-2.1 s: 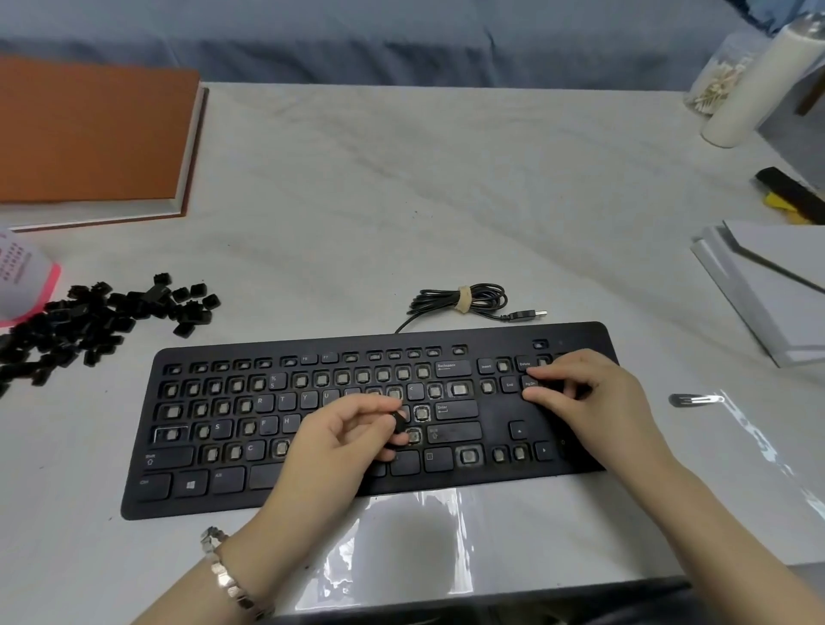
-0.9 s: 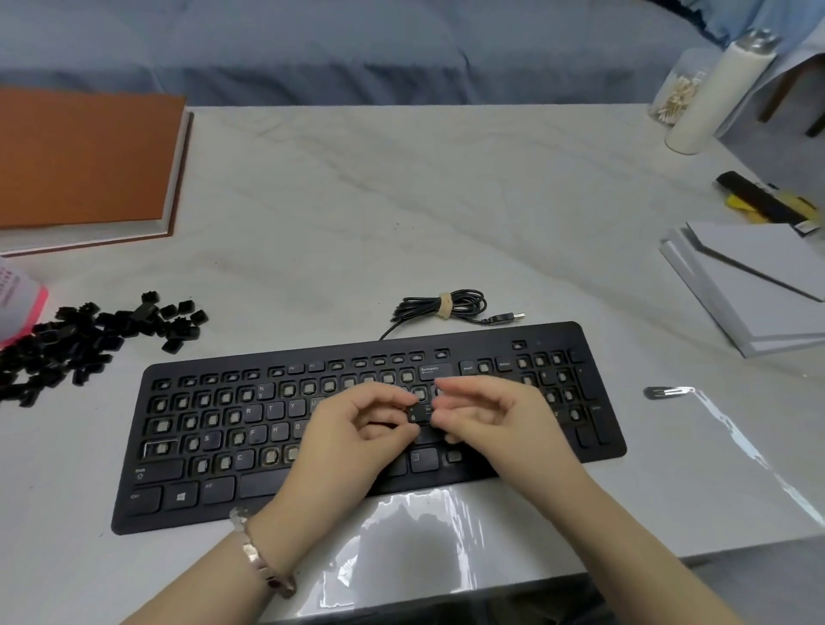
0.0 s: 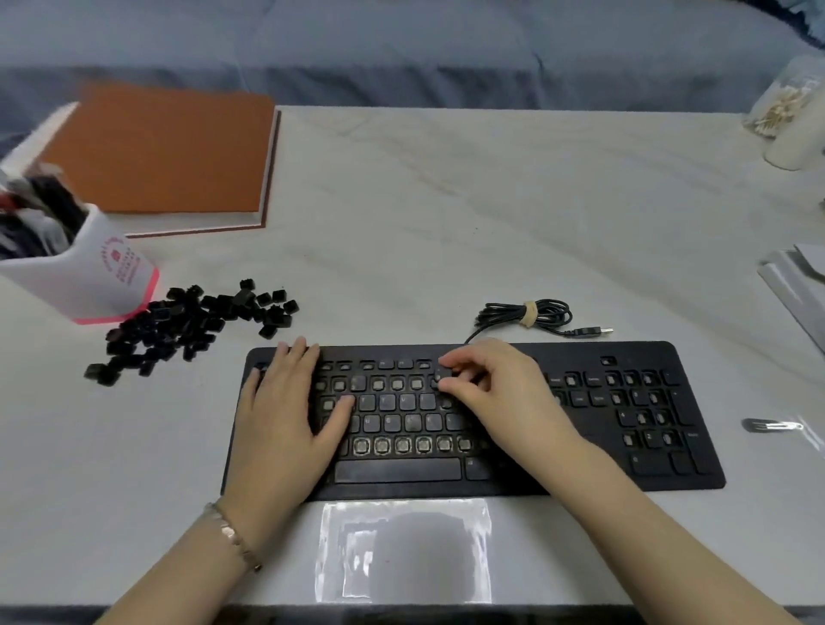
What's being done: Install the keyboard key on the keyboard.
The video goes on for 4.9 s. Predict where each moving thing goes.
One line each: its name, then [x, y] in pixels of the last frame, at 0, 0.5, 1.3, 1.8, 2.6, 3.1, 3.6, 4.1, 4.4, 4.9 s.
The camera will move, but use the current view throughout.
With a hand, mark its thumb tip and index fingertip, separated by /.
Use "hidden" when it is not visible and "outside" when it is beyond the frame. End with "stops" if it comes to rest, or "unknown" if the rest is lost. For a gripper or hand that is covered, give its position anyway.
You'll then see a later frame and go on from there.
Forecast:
black square keycap: [440, 380] [420, 377] [417, 379] [413, 380] hidden hidden hidden hidden hidden [413, 382]
black square keycap: hidden hidden hidden hidden [265, 331] [265, 331] [275, 329] [256, 316] [294, 328] [504, 408]
black square keycap: hidden hidden hidden hidden hidden hidden [127, 392] [190, 366] [247, 356] [381, 411]
left hand: [350, 393]/[318, 346] [343, 403]/[319, 354] [342, 399]/[318, 354] [343, 400]/[319, 356] [286, 383]/[290, 356] [133, 388]/[136, 379] [141, 388]/[144, 381] [182, 372]/[203, 352] [241, 376]/[256, 336] [386, 424]/[391, 397]
right hand: [434, 375]/[431, 359] [413, 379]/[412, 365] [410, 383]/[406, 370] [407, 381]/[403, 368] [405, 359]/[398, 360] [269, 321]/[258, 317] [271, 333]/[269, 328] [279, 326]/[250, 300] [309, 352]/[288, 304] [485, 424]/[485, 394]

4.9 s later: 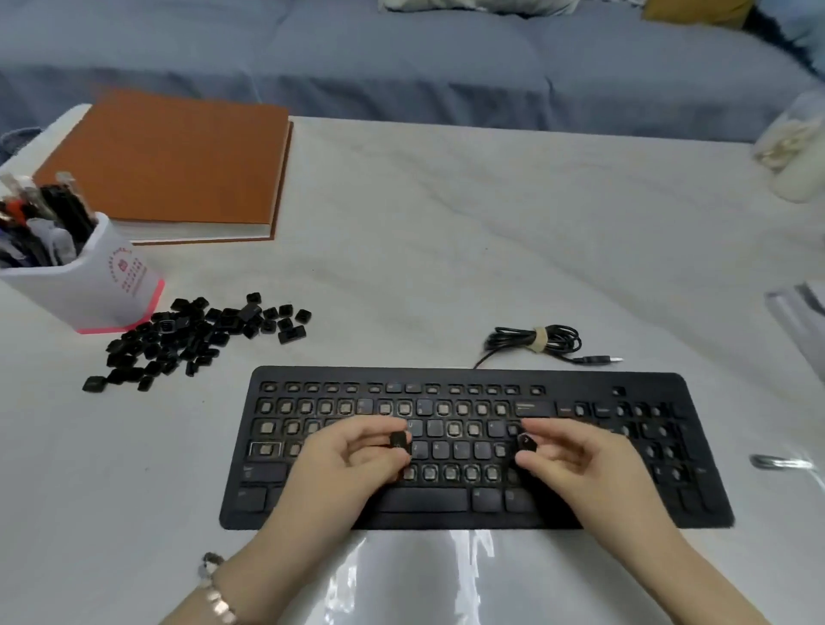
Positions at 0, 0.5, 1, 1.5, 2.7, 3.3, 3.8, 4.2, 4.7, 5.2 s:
black square keycap: [526, 443] [693, 441] [641, 429] stops
black square keycap: [400, 441] [480, 456] [480, 457] [486, 461] [474, 466] [465, 427] [461, 429] hidden hidden hidden
wide black Caps Lock keycap: [291, 334] [291, 334] [291, 334] [291, 334] [291, 334] [291, 334] [291, 334] [291, 334] [299, 333] [316, 337]
left hand: [404, 455]/[411, 427] [480, 472]/[490, 452] [477, 471]/[491, 445] [489, 477]/[491, 447] [439, 454]/[448, 434] [385, 446]/[379, 399] [384, 447]/[377, 398] [386, 445]/[382, 401] [295, 338]/[293, 319] [306, 330]/[322, 345]
right hand: [505, 458]/[506, 427] [674, 452]/[684, 433] [627, 440]/[625, 418] [632, 455]/[627, 425] [469, 475]/[463, 453] [454, 421]/[450, 404] [460, 444]/[461, 424] [464, 437]/[468, 432] [443, 393]/[446, 367] [443, 395]/[445, 365]

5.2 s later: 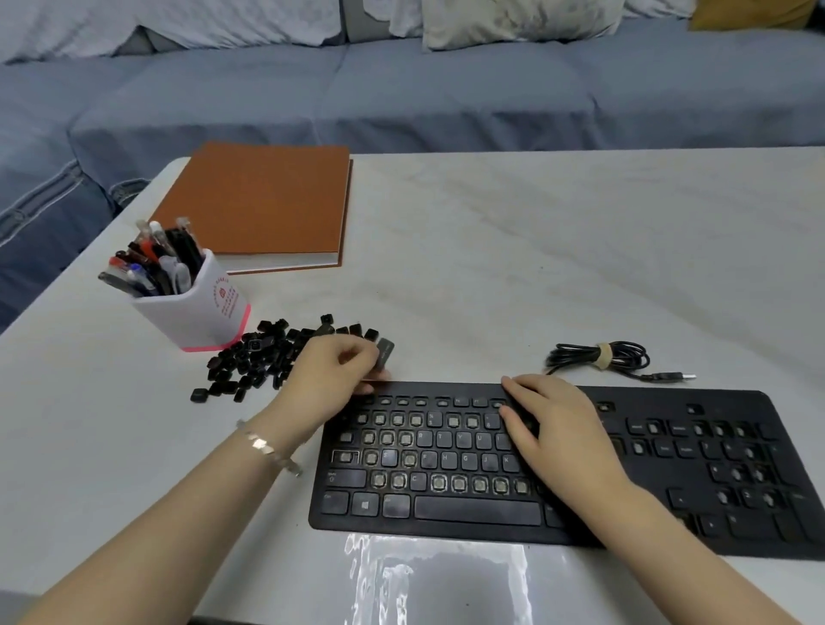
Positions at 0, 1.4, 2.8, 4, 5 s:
wide black Caps Lock keycap: [382, 353] [356, 416] [344, 459] stops
left hand: [374, 347]/[389, 361] [350, 437]/[352, 431] [321, 447]/[330, 445] [347, 453]/[334, 452] [271, 403]/[279, 391]
right hand: [502, 408]/[503, 380] [347, 421]/[355, 403] [348, 453]/[345, 451] [341, 461]/[332, 428] [428, 396]/[436, 378]

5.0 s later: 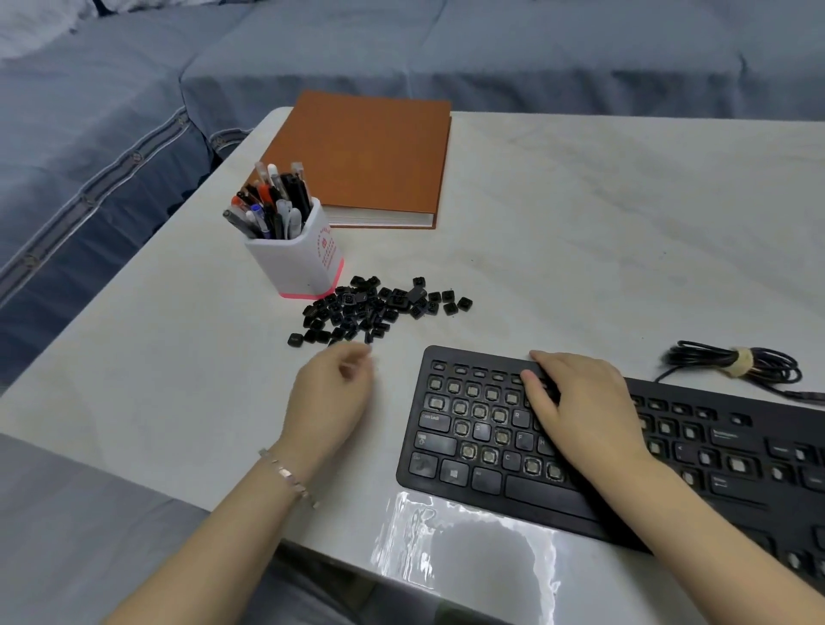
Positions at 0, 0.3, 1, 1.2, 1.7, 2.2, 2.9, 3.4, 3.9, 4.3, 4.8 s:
black square keycap: hidden hidden [373, 351] [366, 358] [464, 370] [530, 402] outside outside outside outside outside
small black keycap: hidden hidden hidden hidden hidden [496, 387] [644, 446] [661, 459] [661, 467] [662, 469] [666, 472]
left hand: [366, 357]/[373, 347] [392, 340]/[381, 312] [383, 347]/[380, 345] [373, 354]/[370, 355] [454, 364]/[454, 361] [511, 397]/[509, 391] [647, 459]/[671, 455] [659, 475]/[688, 472] [666, 479]/[674, 481] [657, 483]/[686, 483] [660, 485]/[692, 485]
right hand: [525, 374]/[532, 357] [523, 372]/[529, 352] [524, 371]/[528, 350] [524, 371]/[528, 351] [503, 384]/[498, 349] [504, 421]/[511, 390] outside outside outside outside outside

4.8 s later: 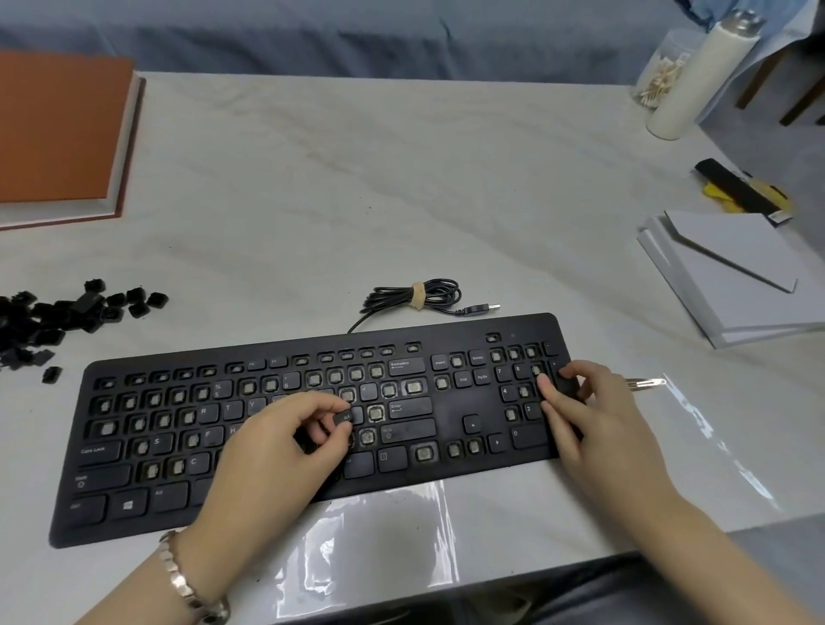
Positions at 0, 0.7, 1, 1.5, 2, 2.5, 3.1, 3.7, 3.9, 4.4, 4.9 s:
small black keycap: [342, 417] [314, 389] [313, 392] [386, 333] [369, 351] [370, 353] [367, 352] hidden hidden hidden hidden
small black keycap: hidden hidden hidden hidden hidden hidden hidden hidden [34, 345] [34, 345] [34, 363]
small black keycap: [52, 375] [52, 375] [52, 375] [52, 375] [52, 375] [52, 375] [52, 375] [52, 375] [52, 375] [0, 395] outside
left hand: [348, 430]/[357, 423] [314, 390]/[304, 376] [310, 385]/[313, 388] [320, 378]/[315, 328] [322, 387]/[265, 325] [344, 385]/[364, 350] [352, 389]/[364, 361] [120, 388]/[133, 355] [17, 393]/[13, 362] outside outside
right hand: [550, 404]/[539, 377] [312, 399]/[302, 368] [312, 398]/[295, 382] [386, 334]/[380, 326] [367, 347]/[362, 339] [367, 353]/[360, 342] [445, 341]/[438, 323] [272, 339]/[260, 321] [171, 334]/[160, 318] [59, 345]/[44, 338] [30, 353]/[50, 350]

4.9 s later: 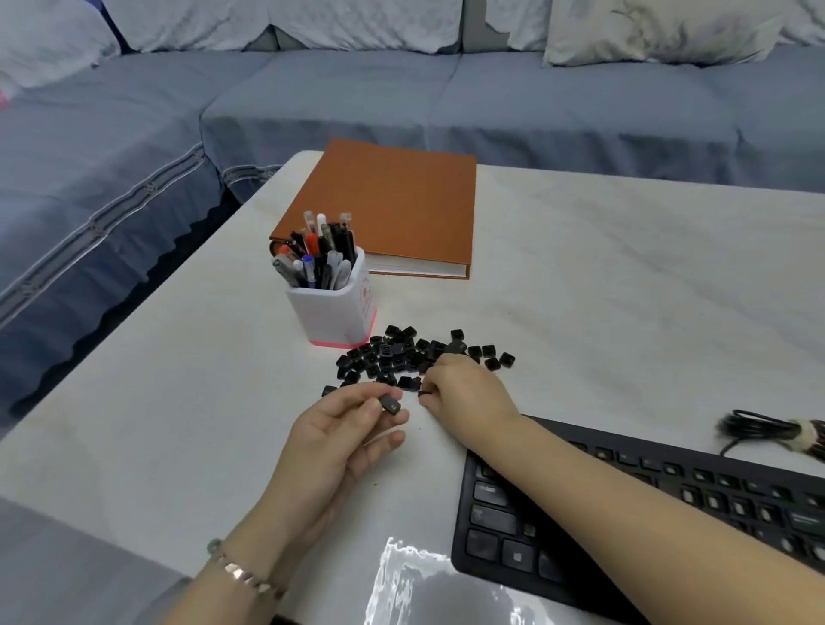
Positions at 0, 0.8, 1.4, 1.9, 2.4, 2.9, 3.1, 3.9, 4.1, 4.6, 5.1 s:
small black keycap: [423, 390] [623, 459] [698, 507] [595, 445] [512, 431] [512, 432] [512, 435] [527, 438] [527, 438] hidden hidden
small black keycap: [389, 405] hidden hidden hidden hidden hidden hidden [472, 434] [521, 438] [530, 448] [625, 474]
left hand: [376, 404]/[397, 391] [524, 475]/[541, 469] [541, 477]/[566, 446] [474, 466]/[437, 435] [416, 442]/[438, 436] [515, 421]/[478, 440] [514, 421]/[469, 431] [455, 432]/[471, 405] [503, 444]/[523, 432] [524, 456]/[525, 437] [605, 481]/[616, 466]
right hand: [422, 382]/[424, 380] [620, 474]/[612, 445] [685, 513]/[687, 499] [593, 445]/[577, 433] [511, 424]/[501, 411] [514, 442]/[509, 401] [577, 425]/[572, 407] [586, 425]/[576, 425] [587, 426]/[577, 425] [588, 433]/[578, 422] [620, 484]/[618, 462]

